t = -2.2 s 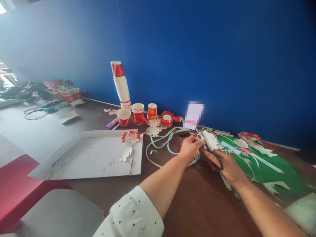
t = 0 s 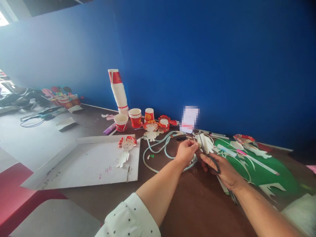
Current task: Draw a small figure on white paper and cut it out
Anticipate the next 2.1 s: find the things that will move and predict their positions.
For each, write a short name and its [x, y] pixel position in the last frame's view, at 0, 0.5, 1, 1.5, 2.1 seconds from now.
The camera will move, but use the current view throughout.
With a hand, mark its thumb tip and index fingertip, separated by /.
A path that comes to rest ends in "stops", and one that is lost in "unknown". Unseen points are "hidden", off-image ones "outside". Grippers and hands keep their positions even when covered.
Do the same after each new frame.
white paper figure cutout: [205, 144] [207, 145] [206, 145] [206, 145] [195, 145]
left hand: [200, 143]/[197, 147] [202, 144]/[199, 148] [200, 145]/[198, 148] [201, 145]/[198, 148] [194, 139]/[192, 142]
right hand: [200, 155]/[201, 163] [199, 155]/[207, 168] [199, 156]/[207, 167] [198, 156]/[205, 167] [196, 158]/[199, 164]

